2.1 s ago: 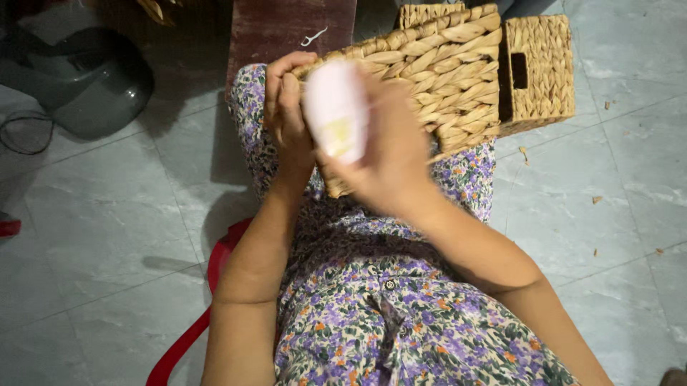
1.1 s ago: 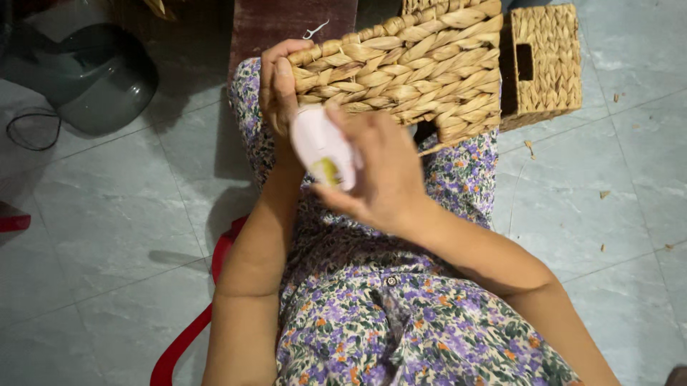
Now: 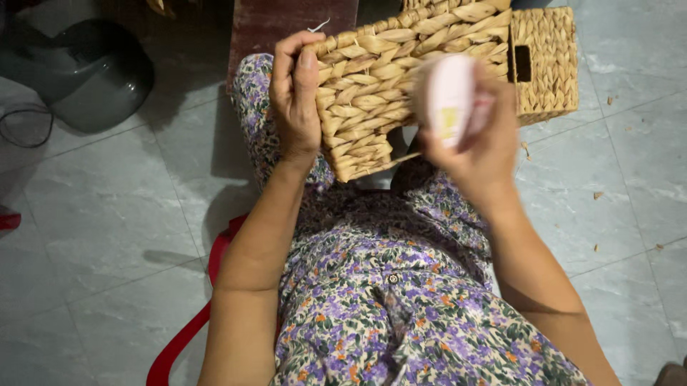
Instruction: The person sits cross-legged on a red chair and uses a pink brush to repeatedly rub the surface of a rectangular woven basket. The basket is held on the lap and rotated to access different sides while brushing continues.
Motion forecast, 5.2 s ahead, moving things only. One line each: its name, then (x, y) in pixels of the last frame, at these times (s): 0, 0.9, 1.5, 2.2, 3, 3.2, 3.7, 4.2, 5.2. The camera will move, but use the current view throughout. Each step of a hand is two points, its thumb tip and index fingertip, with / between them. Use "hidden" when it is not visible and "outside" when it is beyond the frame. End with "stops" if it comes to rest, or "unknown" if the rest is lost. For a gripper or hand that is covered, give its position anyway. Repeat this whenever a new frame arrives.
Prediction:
pink scrub brush: (451, 102) (526, 33) (385, 58) (311, 138) (346, 142) (395, 103) (383, 87) (547, 20) (463, 68)
left hand: (305, 58)/(319, 45) (305, 59)/(321, 45) (287, 56)/(316, 44) (285, 53)/(315, 39) (289, 55)/(311, 43) (291, 56)/(314, 43) (289, 57)/(311, 44) (295, 56)/(323, 40) (284, 56)/(314, 43)
right hand: (423, 130)/(473, 80) (482, 59)/(551, 2) (366, 103)/(414, 31) (314, 166)/(340, 92) (343, 174)/(376, 109) (381, 139)/(423, 82) (365, 128)/(409, 60) (504, 40)/outside (423, 100)/(489, 48)

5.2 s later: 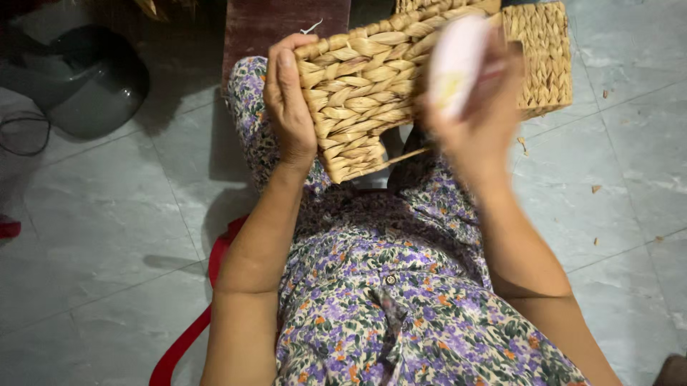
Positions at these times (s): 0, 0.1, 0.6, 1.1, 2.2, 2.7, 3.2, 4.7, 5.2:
pink scrub brush: (458, 69) (378, 105) (491, 78) (313, 169) (469, 39) (307, 111) (550, 30) (358, 100) (472, 80)
left hand: (281, 58)/(311, 45) (277, 58)/(308, 46) (286, 58)/(315, 45) (275, 54)/(305, 44) (285, 58)/(315, 44) (274, 58)/(303, 46) (286, 59)/(314, 45) (278, 63)/(308, 45) (330, 61)/(313, 23)
right hand: (419, 100)/(483, 49) (360, 137)/(409, 79) (458, 102)/(524, 54) (321, 202)/(337, 130) (438, 78)/(495, 18) (310, 151)/(336, 68) (503, 56)/(568, 3) (354, 134)/(391, 69) (434, 111)/(497, 57)

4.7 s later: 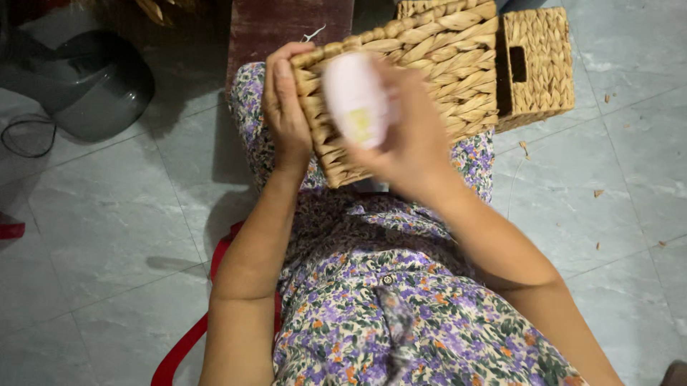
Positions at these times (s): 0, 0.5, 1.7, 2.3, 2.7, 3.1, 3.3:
large rectangular woven basket: (399, 90) (400, 86) (382, 76) (334, 77) (444, 84) (447, 73) (441, 52)
pink scrub brush: (356, 102) (468, 84) (496, 100) (500, 109) (534, 180) (641, 69) (647, 7)
left hand: (279, 66)/(308, 49) (329, 64)/(313, 28) (417, 131)/(418, 117) (242, 96)/(245, 101) (258, 98)/(273, 122) (308, 91)/(322, 87) (334, 92)/(327, 81)
right hand: (353, 135)/(389, 73) (431, 114)/(492, 61) (515, 99)/(508, 79) (516, 107)/(509, 89) (581, 108)/(560, 79) (676, 82)/(653, 45) outside

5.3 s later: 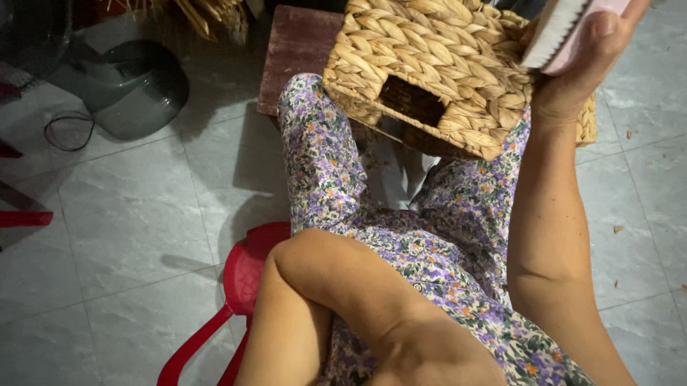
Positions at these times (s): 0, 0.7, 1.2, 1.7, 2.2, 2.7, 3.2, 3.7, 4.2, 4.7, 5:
large rectangular woven basket: (432, 73) (436, 68) (437, 66) (440, 49) (447, 72) (472, 79) (444, 64) (443, 50) (455, 61) (446, 64) (460, 64)
pink scrub brush: (574, 30) (578, 29) (580, 22) outside (560, 41) (387, 31) (491, 31) (494, 43) (364, 45) (557, 53) (390, 17)
right hand: (603, 30)/outside (607, 30)/outside (598, 34)/outside (456, 11)/outside (516, 73)/(580, 13) (368, 72)/outside (452, 62)/(519, 15) (458, 74)/(524, 11) (348, 86)/(393, 12) (515, 78)/(604, 23) (367, 60)/outside

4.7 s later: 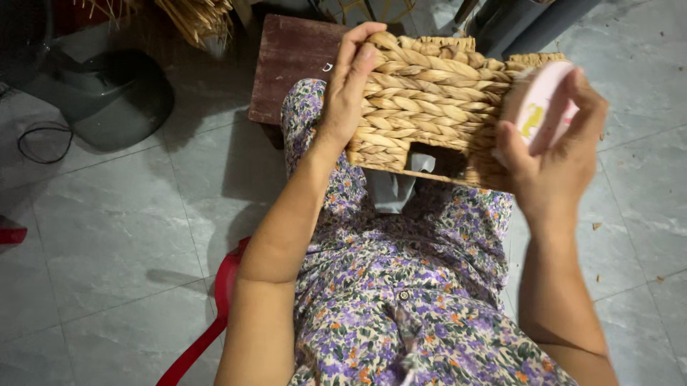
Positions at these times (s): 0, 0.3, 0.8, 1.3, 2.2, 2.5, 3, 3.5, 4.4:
large rectangular woven basket: (440, 112) (453, 111) (441, 117) (451, 120) (449, 121) (442, 117) (447, 119) (441, 118) (438, 121)
pink scrub brush: (539, 107) (390, 74) (552, 100) (384, 79) (395, 114) (537, 135) (370, 126) (498, 119) (468, 92)
left hand: (368, 50)/(383, 31) (354, 51)/(373, 33) (370, 53)/(383, 36) (358, 52)/(375, 37) (363, 50)/(375, 39) (368, 52)/(382, 41) (359, 53)/(370, 44) (365, 54)/(380, 43) (362, 57)/(374, 48)
right hand: (503, 127)/(578, 85) (369, 109)/(414, 46) (516, 114)/(583, 75) (365, 122)/(407, 60) (373, 147)/(418, 85) (502, 152)/(567, 115) (355, 162)/(390, 101) (464, 137)/(528, 96) (437, 117)/(497, 70)

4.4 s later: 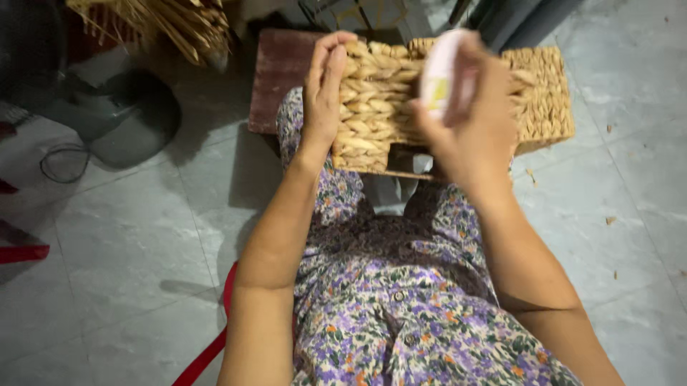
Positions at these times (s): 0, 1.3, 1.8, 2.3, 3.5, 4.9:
pink scrub brush: (447, 77) (480, 65) (382, 98) (515, 110) (420, 75) (517, 105)
right hand: (418, 106)/(474, 51) (449, 95)/(503, 30) (357, 129)/(400, 68) (480, 135)/(543, 86) (385, 103)/(437, 41) (477, 132)/(544, 86)

